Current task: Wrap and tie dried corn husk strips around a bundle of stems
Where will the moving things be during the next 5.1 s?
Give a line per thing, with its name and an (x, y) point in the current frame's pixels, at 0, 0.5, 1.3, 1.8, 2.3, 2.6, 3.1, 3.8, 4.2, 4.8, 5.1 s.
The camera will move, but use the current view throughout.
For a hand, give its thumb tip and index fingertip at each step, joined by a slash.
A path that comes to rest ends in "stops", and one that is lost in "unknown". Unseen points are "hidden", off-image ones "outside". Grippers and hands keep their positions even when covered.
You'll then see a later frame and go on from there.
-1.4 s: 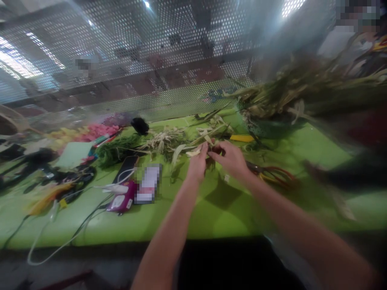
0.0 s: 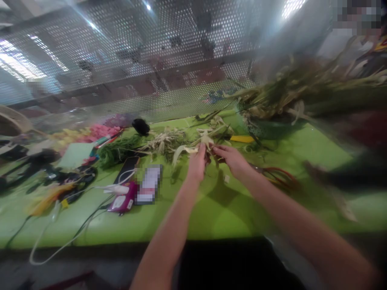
stem bundle with dried corn husk strips: (208, 147) (211, 149) (214, 149) (215, 147) (217, 148) (217, 146) (213, 146) (213, 148) (216, 148) stops
left hand: (189, 142)/(193, 147) (192, 144)/(190, 151) (192, 146)/(192, 156) (184, 143)/(184, 143) (201, 152)/(200, 156) (202, 150)/(200, 157) (196, 147)/(196, 147) (196, 148)/(195, 152) (202, 152)/(199, 155) (203, 155)/(200, 157) (200, 154)/(198, 154)
right hand: (195, 149)/(195, 153) (200, 145)/(205, 149) (202, 144)/(206, 147) (205, 141)/(207, 144) (204, 141)/(207, 144) (205, 143)/(208, 145) (201, 142)/(203, 145) (199, 148)/(201, 148) (204, 147)/(205, 148) (201, 148)/(200, 147) (203, 145)/(203, 141)

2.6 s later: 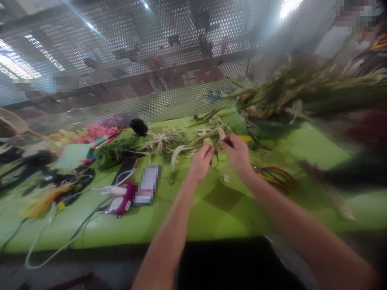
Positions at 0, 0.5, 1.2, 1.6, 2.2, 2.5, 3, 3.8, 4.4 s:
stem bundle with dried corn husk strips: (215, 146) (211, 145) (212, 147) (214, 148) (214, 150) (214, 150) (206, 148) (211, 147) (201, 150)
left hand: (200, 150)/(198, 157) (194, 147)/(194, 147) (194, 148)/(193, 152) (200, 152)/(197, 155) (202, 155)/(199, 157) (198, 154)/(196, 153) (189, 147)/(188, 149) (194, 150)/(192, 152) (189, 148)/(187, 149)
right hand: (203, 143)/(206, 145) (199, 141)/(201, 145) (197, 148)/(199, 148) (202, 147)/(204, 148) (199, 148)/(199, 147) (201, 145)/(201, 141) (195, 154)/(194, 156) (199, 144)/(202, 147) (192, 158)/(185, 157)

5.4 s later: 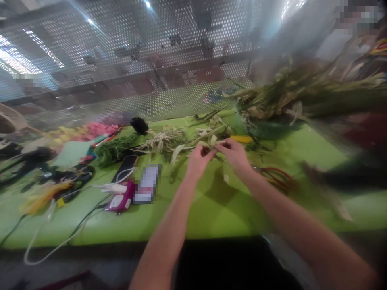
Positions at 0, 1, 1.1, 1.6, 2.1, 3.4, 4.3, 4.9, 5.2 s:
stem bundle with dried corn husk strips: (214, 149) (205, 154) (205, 154) (214, 149) (209, 149) (214, 152) (210, 156) stops
right hand: (199, 147)/(203, 149) (198, 161)/(189, 158) (196, 159)/(192, 159) (199, 146)/(202, 147) (194, 152)/(198, 153) (195, 148)/(202, 152) (196, 156)/(196, 158) (199, 153)/(196, 155) (200, 152)/(196, 155)

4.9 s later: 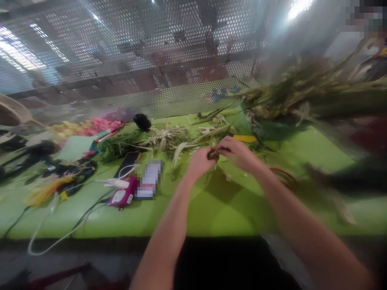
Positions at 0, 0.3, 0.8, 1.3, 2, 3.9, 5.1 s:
stem bundle with dried corn husk strips: (214, 154) (214, 153) (212, 155) (212, 155) (214, 159) (205, 153) (201, 155)
right hand: (202, 152)/(199, 154) (203, 150)/(199, 154) (201, 156)/(198, 160) (202, 156)/(194, 158) (204, 158)/(198, 160) (192, 160)/(194, 157) (193, 167)/(196, 169)

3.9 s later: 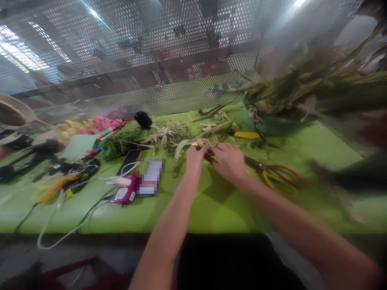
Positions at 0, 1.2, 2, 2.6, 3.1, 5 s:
stem bundle with dried corn husk strips: (206, 150) (202, 152) (216, 146) (218, 146) (229, 155) (217, 143)
right hand: (193, 157)/(196, 155) (195, 164)/(198, 167) (202, 141)/(209, 144) (206, 144)/(205, 136) (207, 140)/(208, 140) (207, 139)/(207, 139)

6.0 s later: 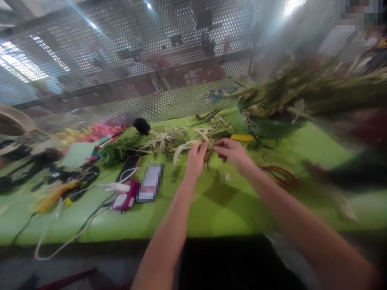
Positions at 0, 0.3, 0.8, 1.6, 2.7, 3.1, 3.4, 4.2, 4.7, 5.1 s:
left hand: (191, 142)/(193, 143) (199, 152)/(197, 150) (197, 149)/(194, 148) (197, 150)/(198, 152) (194, 147)/(195, 152) (193, 146)/(195, 151) (197, 149)/(197, 150) (199, 148)/(200, 153) (198, 149)/(197, 154) (193, 147)/(194, 152)

